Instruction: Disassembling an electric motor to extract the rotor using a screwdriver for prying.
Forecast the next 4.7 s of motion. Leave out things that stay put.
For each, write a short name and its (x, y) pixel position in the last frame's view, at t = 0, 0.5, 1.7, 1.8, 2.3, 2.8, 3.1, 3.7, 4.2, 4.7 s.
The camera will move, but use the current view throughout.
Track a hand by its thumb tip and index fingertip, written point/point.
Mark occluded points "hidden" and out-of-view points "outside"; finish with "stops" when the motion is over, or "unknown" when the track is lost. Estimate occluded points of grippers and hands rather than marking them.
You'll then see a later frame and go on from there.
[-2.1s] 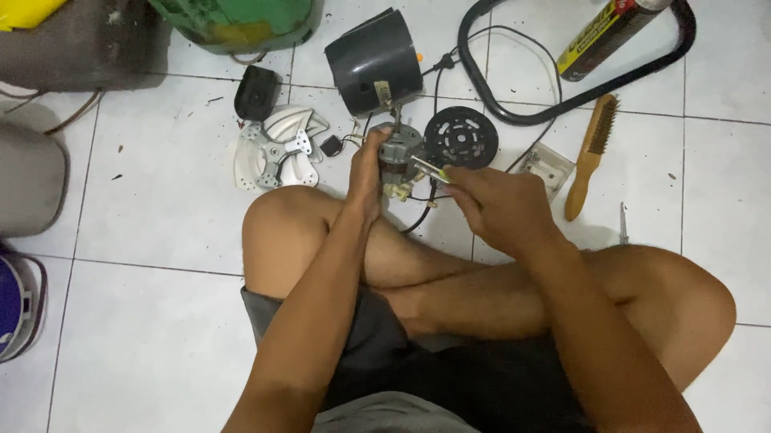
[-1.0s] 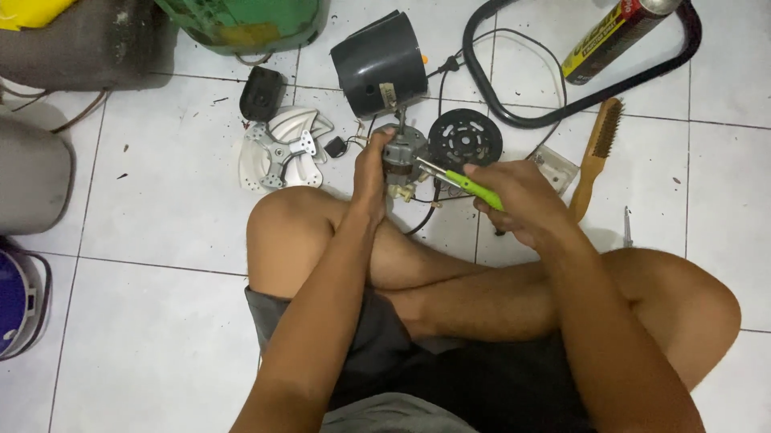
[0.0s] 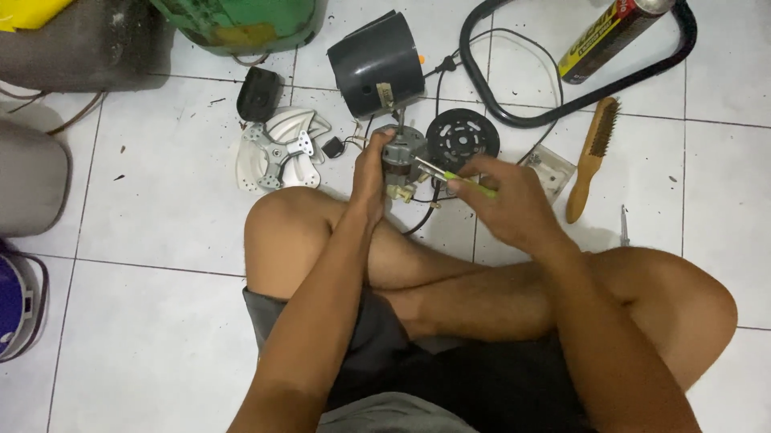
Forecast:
green-handled screwdriver: (461, 180) (468, 184) (456, 179) (463, 175) (461, 174) (469, 173) (484, 183) (541, 208) (611, 203) (666, 199)
left hand: (393, 128)/(397, 136) (398, 124)/(399, 138) (397, 125)/(397, 138) (392, 124)/(394, 134) (394, 125)/(397, 135) (408, 132)/(402, 146) (415, 132)/(406, 147) (412, 128)/(404, 144) (401, 129)/(403, 140) (396, 129)/(399, 138)
right hand: (455, 177)/(460, 177) (474, 163)/(475, 191) (467, 171)/(472, 193) (457, 176)/(476, 178) (462, 167)/(478, 183) (460, 176)/(473, 164) (437, 170)/(438, 158) (451, 162)/(451, 156) (587, 157)/(588, 157) (567, 172)/(574, 169)

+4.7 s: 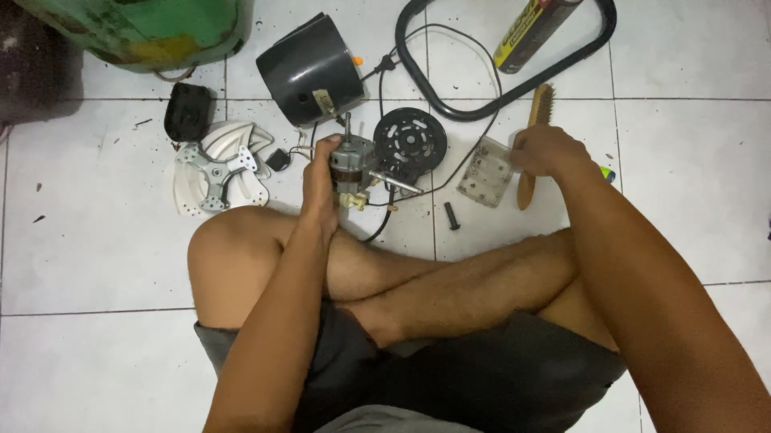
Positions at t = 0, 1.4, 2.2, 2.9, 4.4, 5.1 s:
grey metal electric motor: (352, 166) (349, 165) (349, 164) (342, 157) stops
green-handled screwdriver: (605, 173) hidden (563, 188) (398, 170) (394, 187) (389, 187)
left hand: (337, 133)/(344, 141) (333, 131)/(344, 141) (331, 129)/(342, 139) (315, 126)/(342, 130) (333, 129)/(339, 137) (326, 127)/(329, 140)
right hand: (514, 157)/(520, 153) (525, 154)/(530, 156) (521, 162)/(521, 182) (404, 177)/(386, 159) (391, 198)/(388, 173) (389, 191)/(377, 178)

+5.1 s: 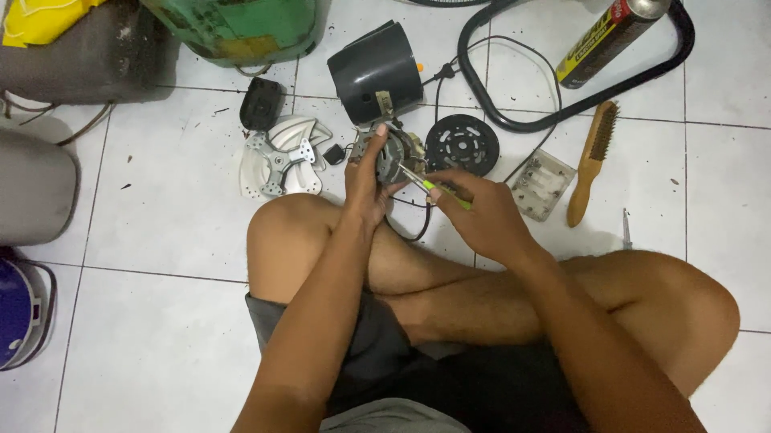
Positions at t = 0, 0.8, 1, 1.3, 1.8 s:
green-handled screwdriver: (438, 190) (432, 191) (437, 189) (422, 181) (428, 189)

